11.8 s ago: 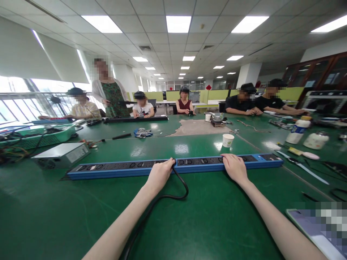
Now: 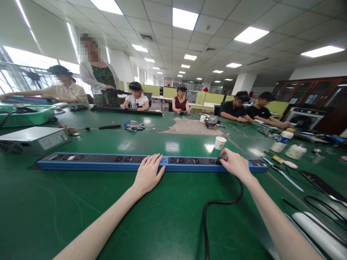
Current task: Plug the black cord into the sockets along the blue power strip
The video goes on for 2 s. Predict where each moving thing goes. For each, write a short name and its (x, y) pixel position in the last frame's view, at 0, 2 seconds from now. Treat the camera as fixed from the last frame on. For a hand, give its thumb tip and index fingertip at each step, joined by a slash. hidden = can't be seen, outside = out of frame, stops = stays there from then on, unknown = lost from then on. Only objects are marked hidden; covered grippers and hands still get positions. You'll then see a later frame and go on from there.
black power cord with plug: (220, 202) (253, 202)
right hand: (223, 159)/(223, 156) (251, 150)/(251, 149)

